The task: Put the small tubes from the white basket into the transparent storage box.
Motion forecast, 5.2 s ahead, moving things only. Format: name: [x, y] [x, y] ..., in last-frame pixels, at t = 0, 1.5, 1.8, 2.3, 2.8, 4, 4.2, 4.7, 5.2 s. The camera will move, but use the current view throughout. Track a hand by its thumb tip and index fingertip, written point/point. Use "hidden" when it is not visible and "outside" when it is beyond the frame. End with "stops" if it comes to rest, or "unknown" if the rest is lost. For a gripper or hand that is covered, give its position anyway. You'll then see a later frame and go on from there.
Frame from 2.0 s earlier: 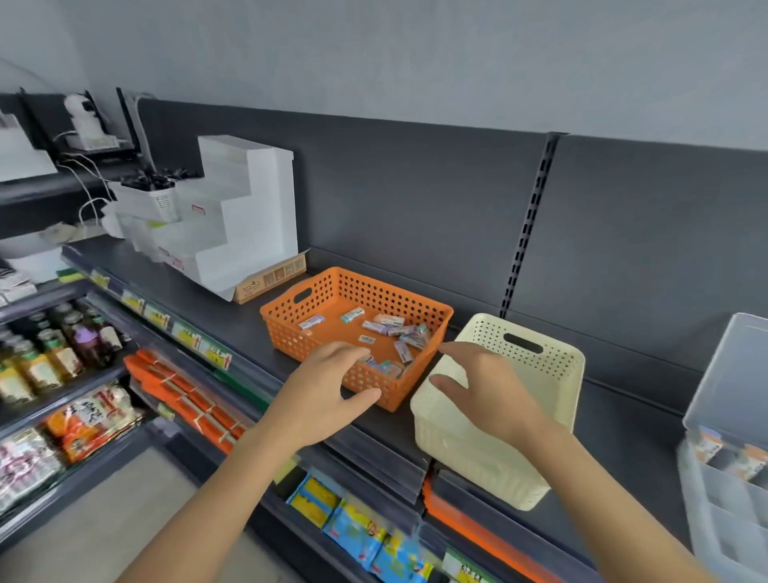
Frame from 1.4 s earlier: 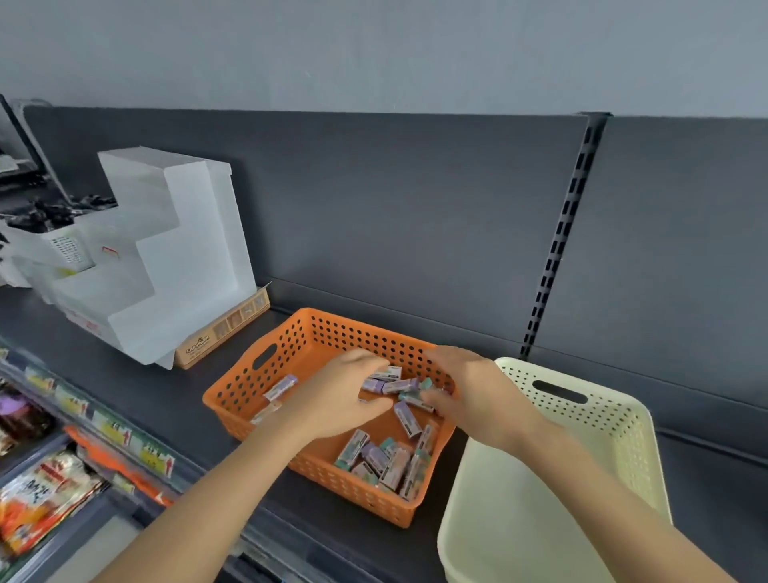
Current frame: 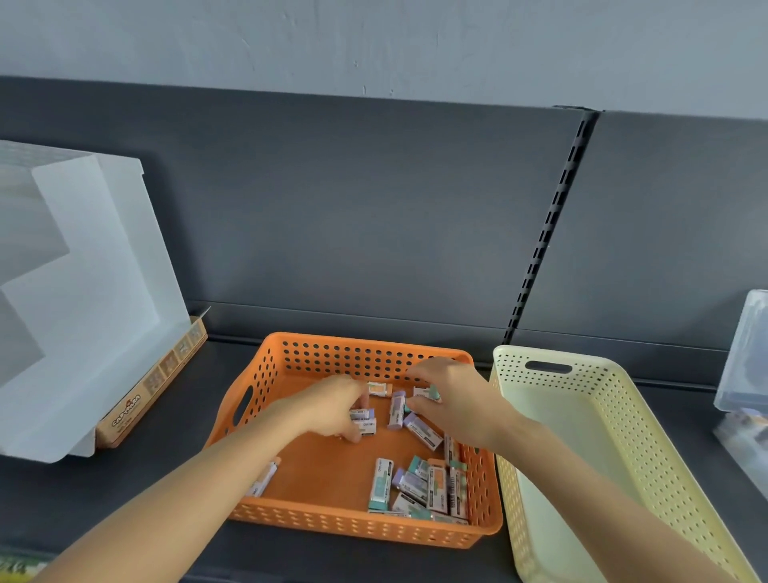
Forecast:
purple- and orange-capped tube bunch: [362, 420] [320, 390] [320, 394] [325, 385] [421, 367] outside outside outside outside
purple-capped tube bunch: [397, 409] [376, 421] [372, 419] [377, 389] [484, 378] outside outside outside outside
left hand: [361, 435]/[366, 406] [327, 404]/[324, 382] [326, 407]/[323, 385] [332, 396]/[331, 374] [427, 379]/[437, 358] outside outside outside outside
right hand: [403, 390]/[396, 376] [378, 422]/[376, 421] [378, 422]/[360, 404] [369, 392]/[369, 386] [476, 366]/[475, 357] outside outside outside outside

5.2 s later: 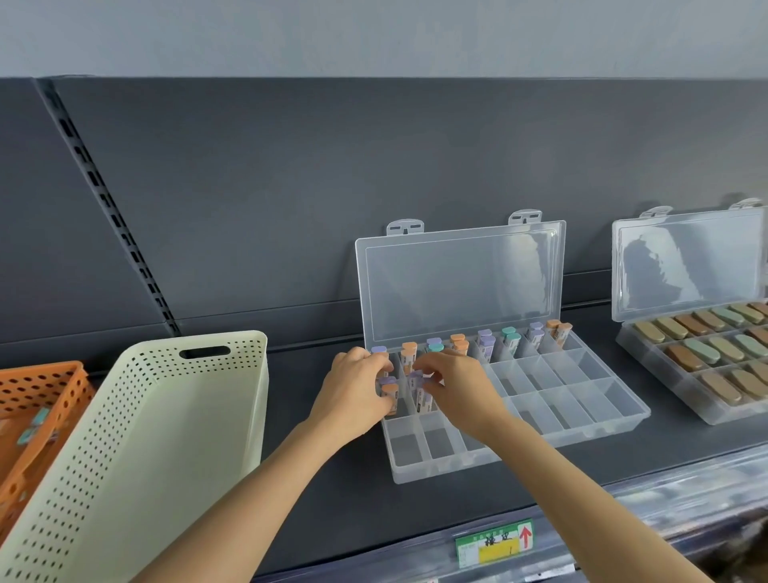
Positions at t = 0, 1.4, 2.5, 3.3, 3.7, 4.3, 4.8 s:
left hand: [393, 386]/[392, 360] [87, 429]/[75, 360] outside outside outside stops
right hand: [420, 373]/[412, 362] [142, 411]/[158, 359] outside outside outside outside outside

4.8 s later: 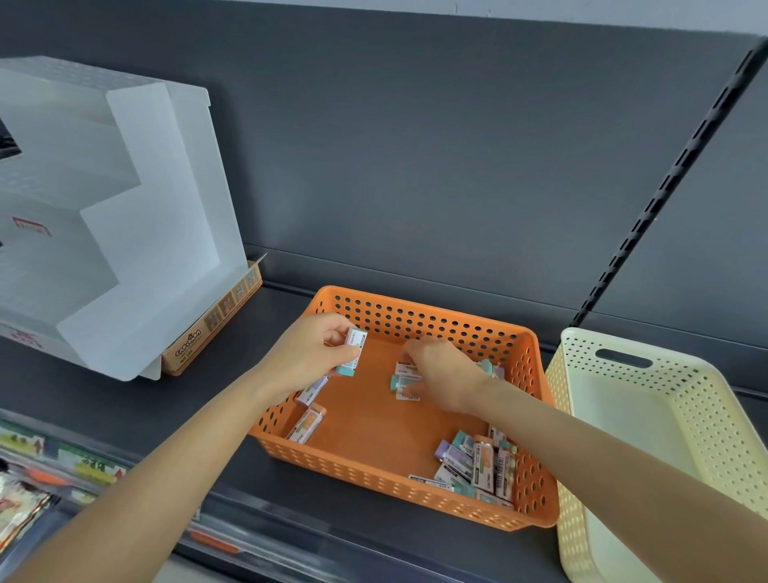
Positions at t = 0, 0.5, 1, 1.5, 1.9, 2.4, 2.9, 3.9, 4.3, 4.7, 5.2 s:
teal-capped tube: [352, 352] [364, 360] [494, 430] [493, 441] [458, 393] [556, 381] outside outside outside outside outside
teal-capped tube: [404, 383] [422, 351] [484, 310] [521, 324] [531, 328] [677, 393] outside outside outside outside outside
orange-capped tube: [408, 370] [428, 349] [481, 328] [505, 345] [516, 348] [632, 407] outside outside outside outside outside
orange-capped tube: [484, 464] [484, 464] [484, 464] [489, 469] [487, 398] [590, 394] outside outside outside outside outside
left hand: [357, 346]/[363, 337] [370, 357]/[378, 349] [493, 442]/[481, 434] [489, 456]/[488, 437] [471, 394]/[472, 367] [561, 364]/[562, 346] outside outside outside outside outside
right hand: [401, 387]/[407, 364] [415, 360]/[420, 352] [472, 313]/[470, 304] [503, 320]/[501, 320] [514, 320]/[514, 320] [638, 371]/[646, 372] outside outside outside outside outside

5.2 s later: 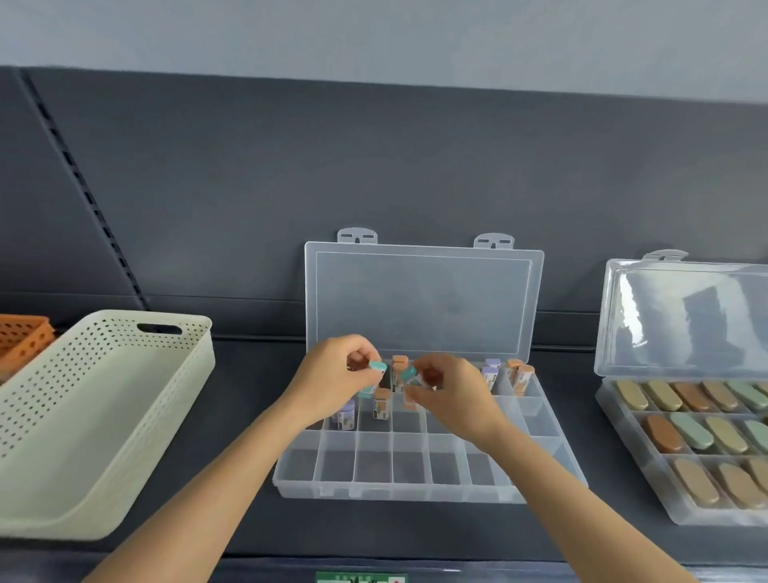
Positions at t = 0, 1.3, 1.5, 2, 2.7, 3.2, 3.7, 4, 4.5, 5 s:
teal-capped tube: [373, 375] [442, 387] [442, 391] [434, 403] [434, 403] [434, 403] [434, 403] [434, 403] hidden hidden
teal-capped tube: [413, 377] [473, 387] [474, 398] [474, 405] hidden hidden [472, 408] [472, 408] hidden hidden
left hand: [378, 370]/[380, 366] [443, 382]/[444, 375] [445, 384]/[446, 379] [434, 386]/[436, 364] [373, 396]/[374, 355] [367, 395]/[363, 338] [258, 416]/[243, 349] [81, 450]/[74, 371] outside outside
right hand: [408, 382]/[410, 368] [473, 377]/[471, 373] [474, 385]/[467, 381] [468, 388]/[463, 373] [412, 387]/[406, 378] [393, 387]/[396, 362] [284, 408]/[279, 359] [128, 434]/[137, 371] outside outside

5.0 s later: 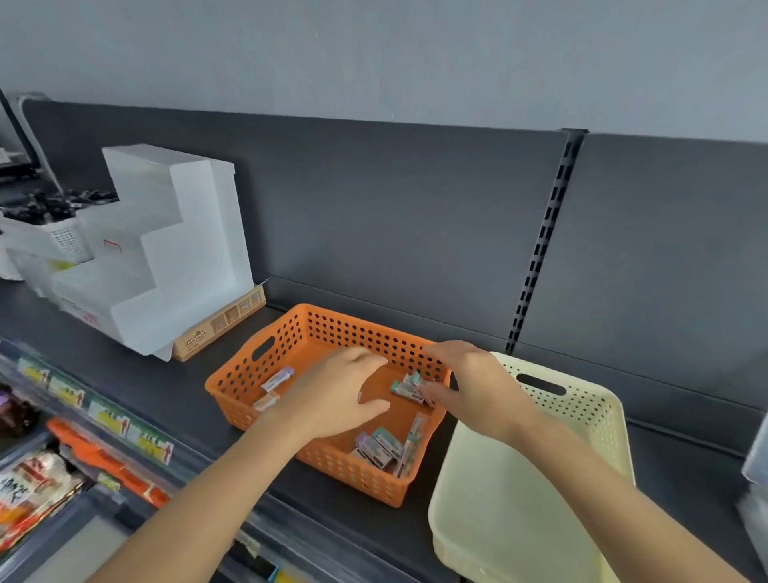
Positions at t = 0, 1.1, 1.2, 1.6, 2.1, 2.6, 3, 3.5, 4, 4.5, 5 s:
teal-capped tube bunch: [410, 387] [404, 405] [399, 405] [369, 379] [345, 366] [342, 367] [340, 365] [351, 347] [430, 358] [649, 463] outside
purple-capped tube bunch: [373, 451] [373, 451] [373, 451] [373, 451] [373, 451] [377, 428] [368, 396] [388, 362] [493, 384] outside outside
left hand: [394, 393]/[394, 345] [406, 415]/[416, 391] [397, 414]/[407, 395] [365, 386]/[373, 373] [346, 375]/[345, 363] [344, 376]/[343, 362] [341, 373]/[340, 359] [354, 348]/[366, 329] [436, 353]/[453, 335] [656, 472]/[676, 465] outside
right hand: [418, 379]/[416, 354] [427, 346]/[441, 328] [425, 346]/[441, 324] [399, 353]/[407, 334] [357, 428]/[378, 414] [366, 437]/[384, 413] [360, 389]/[365, 381] [382, 349]/[387, 345] [485, 365]/[485, 363] [762, 531]/[767, 532] outside

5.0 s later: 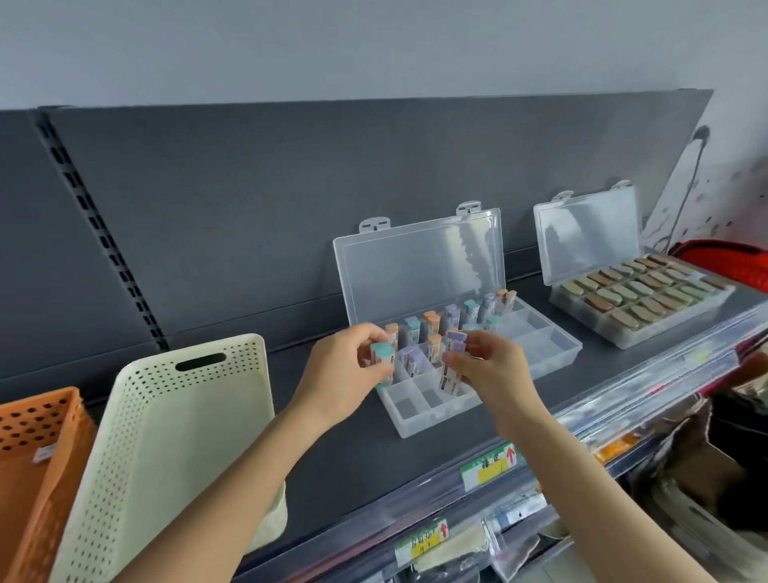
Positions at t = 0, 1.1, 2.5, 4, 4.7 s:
teal-capped tube bunch: [382, 361] [513, 297] [520, 314] [538, 338] [538, 338]
purple-capped tube bunch: [454, 358] [553, 290] [549, 288] [553, 336] [553, 336]
left hand: [388, 364]/[390, 343] [519, 296]/[521, 281] [524, 312]/[520, 303] [536, 325]/[519, 305] [513, 324]/[499, 304]
right hand: [443, 352]/[445, 342] [548, 282]/[548, 276] [542, 287]/[541, 281] [537, 305]/[525, 295] [513, 313]/[496, 309]

